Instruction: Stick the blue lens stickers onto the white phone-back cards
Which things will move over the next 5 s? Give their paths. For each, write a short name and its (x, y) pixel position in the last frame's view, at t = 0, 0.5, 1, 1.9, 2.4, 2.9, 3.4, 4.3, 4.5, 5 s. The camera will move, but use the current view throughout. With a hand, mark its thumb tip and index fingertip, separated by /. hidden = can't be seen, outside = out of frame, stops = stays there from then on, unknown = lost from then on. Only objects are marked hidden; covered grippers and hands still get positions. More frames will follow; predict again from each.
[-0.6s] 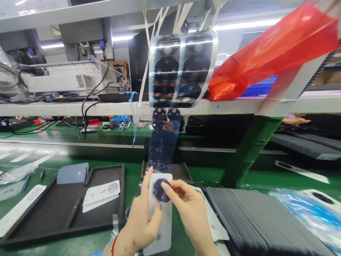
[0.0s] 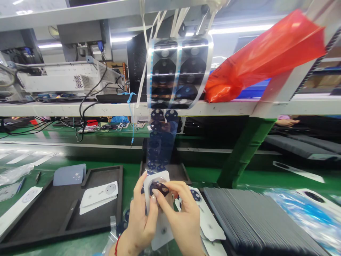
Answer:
white phone-back card: (160, 212) (164, 220) (164, 213) (185, 190) (196, 204) (203, 212) stops
round blue lens sticker: (160, 189) (162, 192) (163, 189) (180, 174) (188, 189) (191, 191) stops
white phone-back card: (99, 193) (99, 193) (99, 193) (99, 193) (102, 192) (105, 181) (106, 181) (115, 185) (117, 185) (118, 209)
round blue lens sticker: hidden hidden hidden hidden hidden hidden (123, 223) (129, 216) (130, 214) (130, 209)
clear sticker backing strip: (160, 153) (160, 153) (160, 153) (160, 153) (160, 153) (152, 181) (146, 184) (151, 183) stops
left hand: (149, 195)/(144, 173) (163, 196)/(155, 175) (157, 193)/(153, 171) (126, 175)/(121, 158) (111, 189)/(109, 183) (118, 179)/(111, 169) (119, 181)/(114, 169) (127, 186)/(121, 173) (128, 186)/(123, 173) (137, 199)/(131, 197)
right hand: (156, 190)/(159, 189) (169, 176)/(164, 181) (157, 181)/(160, 178) (183, 174)/(181, 166) (190, 188)/(191, 181) outside/(125, 206) (123, 228)/(121, 219) (124, 213)/(124, 223) (123, 218)/(125, 220) (121, 215)/(135, 215)

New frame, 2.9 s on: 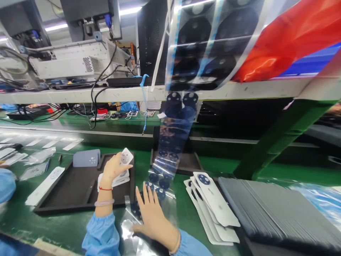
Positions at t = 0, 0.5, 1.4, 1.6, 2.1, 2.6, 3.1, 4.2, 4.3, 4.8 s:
white phone-back card: (118, 165) (116, 166) (127, 170) (130, 170) (134, 193) (139, 191) (137, 191) (170, 191) (171, 193) (193, 189)
round blue lens sticker: hidden (135, 202) (141, 197) (142, 195) (142, 191) (143, 189) (149, 189) (169, 175) (169, 177) (182, 174)
clear sticker backing strip: (165, 167) (156, 170) (163, 169) (163, 169) (165, 168) (167, 167) (166, 167) (176, 152) stops
left hand: (129, 164)/(123, 155) (131, 166)/(125, 154) (139, 171)/(133, 159) (140, 171)/(134, 159) (149, 183)/(143, 181) (148, 177)/(142, 180) (146, 174)/(145, 182) (123, 164)/(153, 173) (125, 164)/(153, 174) (171, 172)/(158, 165)
right hand: (131, 235)/(138, 188) (136, 207)/(133, 199) (136, 194)/(136, 203) (136, 198)/(137, 200) (134, 195)/(146, 196) (136, 189)/(143, 195) (147, 174)/(144, 185) (169, 191)/(170, 158) (172, 182)/(171, 167) (186, 170)/(188, 173)

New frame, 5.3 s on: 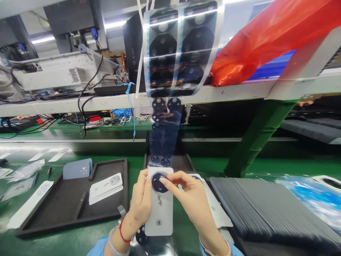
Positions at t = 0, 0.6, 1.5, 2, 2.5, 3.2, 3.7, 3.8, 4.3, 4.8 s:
white phone-back card: (160, 201) (159, 204) (158, 204) (166, 201) (166, 199) (157, 191) (201, 197) (207, 200) stops
round blue lens sticker: (160, 182) (161, 185) (159, 184) (164, 183) (164, 180) (156, 173) (193, 181) stops
white phone-back card: (106, 186) (106, 186) (106, 186) (106, 186) (106, 186) (106, 186) (108, 185) (108, 184) (110, 178) (116, 179)
clear sticker backing strip: (162, 156) (162, 156) (162, 156) (162, 156) (162, 156) (162, 156) (162, 156) (162, 156) (149, 178) (149, 182)
left hand: (149, 175)/(157, 175) (149, 177)/(158, 176) (150, 177)/(158, 173) (166, 187)/(162, 179) (164, 181)/(161, 176) (153, 171)/(154, 168) (113, 182)/(111, 176) (113, 183)/(111, 177) (119, 177)/(113, 172) (126, 180)/(121, 174)
right hand: (161, 179)/(165, 184) (162, 182)/(167, 186) (161, 180)/(165, 185) (160, 176)/(165, 165) (158, 175)/(160, 173) (155, 177)/(156, 168) (192, 180)/(196, 167) (187, 179)/(189, 164) (137, 247)/(135, 212) (147, 227)/(142, 228)

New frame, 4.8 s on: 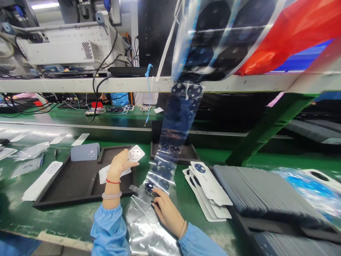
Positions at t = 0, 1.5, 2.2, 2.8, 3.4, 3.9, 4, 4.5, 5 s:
white phone-back card: (128, 161) (176, 158) (188, 165) (188, 166) (186, 166) (186, 166) (187, 166) (183, 161) (188, 165)
round blue lens sticker: (151, 188) (185, 150) (178, 156) (177, 156) (176, 156) (175, 156) (175, 156) (175, 156) (178, 157)
clear sticker backing strip: (164, 164) (195, 129) stops
left hand: (137, 163)/(131, 158) (168, 152)/(159, 150) (172, 162)/(170, 153) (169, 162)/(168, 152) (169, 163)/(168, 153) (167, 160)/(168, 153) (167, 161)/(169, 153) (168, 162)/(168, 150) (174, 161)/(172, 158)
right hand: (156, 203)/(152, 204) (187, 151)/(184, 154) (178, 156)/(179, 161) (177, 156)/(178, 161) (176, 156)/(177, 161) (173, 157)/(176, 162) (172, 158)/(176, 161) (172, 159)/(176, 159) (174, 156)/(196, 138)

